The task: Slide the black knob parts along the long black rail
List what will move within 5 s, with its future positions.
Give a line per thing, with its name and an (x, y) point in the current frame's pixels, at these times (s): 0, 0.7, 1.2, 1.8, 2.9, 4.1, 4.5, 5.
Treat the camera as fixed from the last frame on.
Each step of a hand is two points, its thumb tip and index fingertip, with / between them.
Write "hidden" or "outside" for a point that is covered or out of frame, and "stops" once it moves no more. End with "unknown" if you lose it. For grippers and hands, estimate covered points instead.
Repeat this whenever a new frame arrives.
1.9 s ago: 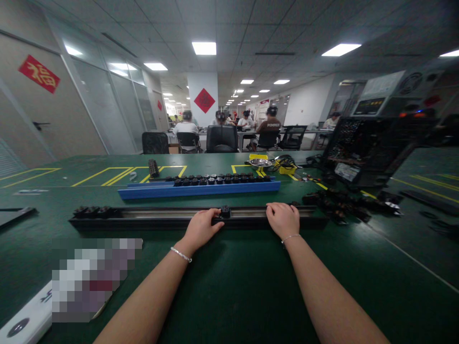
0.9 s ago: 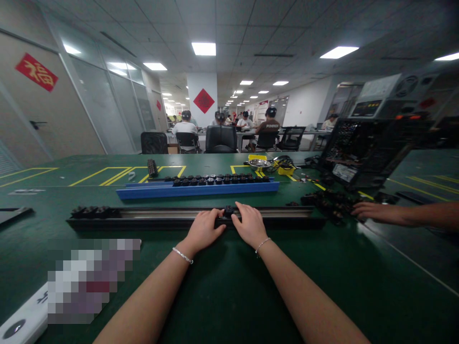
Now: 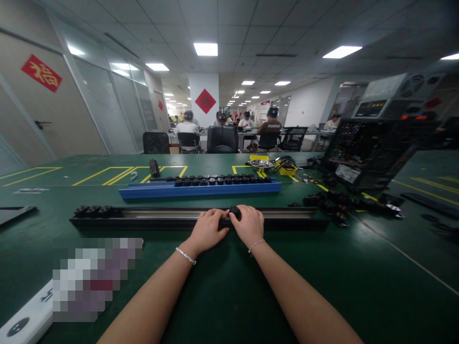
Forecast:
black knob part: (235, 212) (237, 212) (240, 212) (243, 212) (250, 212) (259, 211) stops
right hand: (233, 213)/(235, 210) (236, 213)/(238, 210) (239, 213)/(240, 210) (242, 213)/(243, 211) (248, 212)/(250, 212) (257, 212)/(259, 212) stops

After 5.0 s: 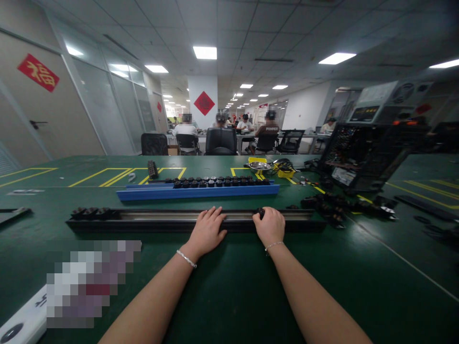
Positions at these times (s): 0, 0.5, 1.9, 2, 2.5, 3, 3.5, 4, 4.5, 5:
black knob part: (261, 213) (265, 213) (271, 213) (272, 212) (275, 212) (279, 213) (282, 213) (283, 213) (287, 213) (290, 213)
right hand: (259, 213)/(260, 215) (263, 214)/(263, 214) (268, 213)/(269, 213) (269, 213)/(270, 213) (272, 213)/(273, 213) (275, 213)/(276, 214) (278, 213)/(279, 212) (279, 213)/(280, 213) (283, 213)/(285, 211) (286, 213)/(287, 213)

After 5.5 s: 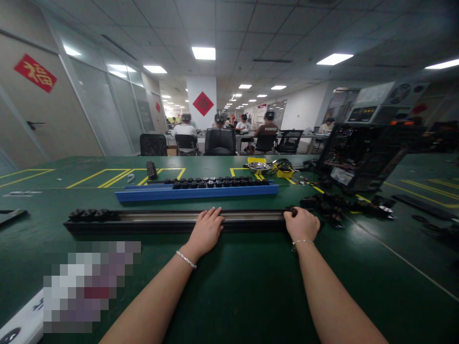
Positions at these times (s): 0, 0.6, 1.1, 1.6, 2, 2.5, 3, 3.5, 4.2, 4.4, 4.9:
black knob part: (294, 212) (302, 212) (307, 213) (310, 212) (312, 213) (316, 213) (319, 214) (322, 214) (336, 217) (336, 220) (342, 218)
right hand: (290, 214)/(292, 211) (299, 214)/(300, 211) (304, 214)/(306, 210) (306, 213)/(309, 210) (308, 213)/(311, 210) (312, 214)/(315, 210) (315, 214)/(318, 211) (318, 214)/(321, 210) (330, 216)/(333, 214) (330, 218)/(332, 216) (337, 218)/(340, 216)

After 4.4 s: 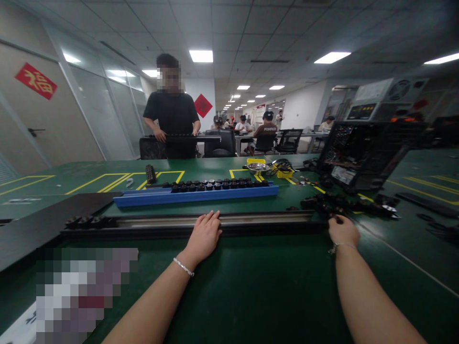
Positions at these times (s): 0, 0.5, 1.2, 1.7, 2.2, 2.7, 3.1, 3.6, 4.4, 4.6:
black knob part: (98, 221) (98, 221) (98, 221) hidden hidden hidden (109, 219) (111, 218) stops
left hand: (218, 230)/(221, 226) (221, 231)/(222, 226) (144, 201)/(137, 198) (111, 221)/(108, 217) (110, 220)/(107, 214) (114, 221)/(102, 214) (117, 221)/(104, 219) (122, 220)/(107, 214) (123, 220)/(110, 216) (124, 220)/(111, 216)
right hand: (331, 219)/(333, 217) (339, 219)/(342, 217) (281, 215)/(274, 211) (279, 215)/(275, 212) (280, 215)/(275, 211) (280, 215)/(275, 211) (280, 215)/(275, 211) (280, 215)/(275, 211) stops

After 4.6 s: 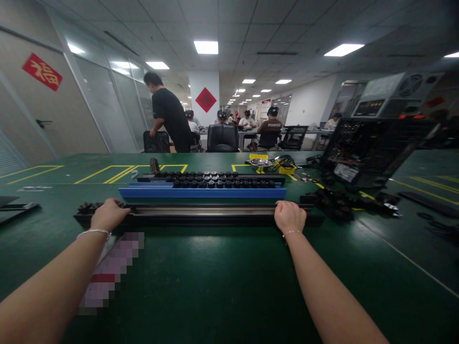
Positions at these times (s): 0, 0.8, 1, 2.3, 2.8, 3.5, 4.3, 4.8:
black knob part: (122, 204) (131, 204) (133, 204) (145, 205) (148, 205) (155, 205) (161, 204) (165, 204)
left hand: (131, 208)/(118, 204) (140, 208)/(128, 203) (141, 208)/(129, 202) (152, 208)/(142, 203) (155, 209)/(145, 203) (161, 209)/(152, 203) (167, 209)/(159, 204) (170, 209)/(162, 204)

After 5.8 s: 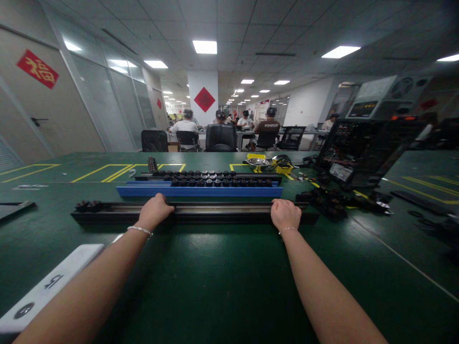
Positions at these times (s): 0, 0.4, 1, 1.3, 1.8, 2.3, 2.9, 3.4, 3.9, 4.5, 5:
black knob part: (168, 203) (170, 203) (173, 202) (175, 202) (176, 204) (180, 204) (182, 205) (183, 206) (183, 207) (188, 207) (191, 207)
left hand: (172, 207)/(165, 201) (175, 207)/(167, 202) (177, 207)/(170, 202) (180, 207)/(172, 203) (181, 207)/(173, 202) (184, 206)/(177, 203) (187, 205)/(179, 203) (187, 205)/(179, 205) (190, 206)/(180, 205) (194, 207)/(184, 206) (196, 207)/(187, 206)

